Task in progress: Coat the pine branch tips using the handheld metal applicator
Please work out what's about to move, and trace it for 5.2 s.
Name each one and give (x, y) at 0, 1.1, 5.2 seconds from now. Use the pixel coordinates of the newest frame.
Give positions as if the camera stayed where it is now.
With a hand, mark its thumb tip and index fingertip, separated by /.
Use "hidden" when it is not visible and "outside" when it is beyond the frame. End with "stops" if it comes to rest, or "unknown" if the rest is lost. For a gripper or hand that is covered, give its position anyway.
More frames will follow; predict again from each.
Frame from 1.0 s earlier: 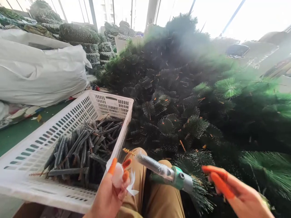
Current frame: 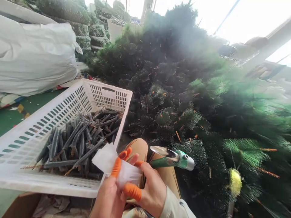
bunch of translucent plastic sleeves: (117, 168) (147, 171) (167, 166)
left hand: (126, 163)/(126, 153) (143, 167)/(145, 155) (173, 153)/(167, 157)
right hand: (122, 190)/(129, 171) (158, 182)/(155, 187) (195, 165)/(190, 158)

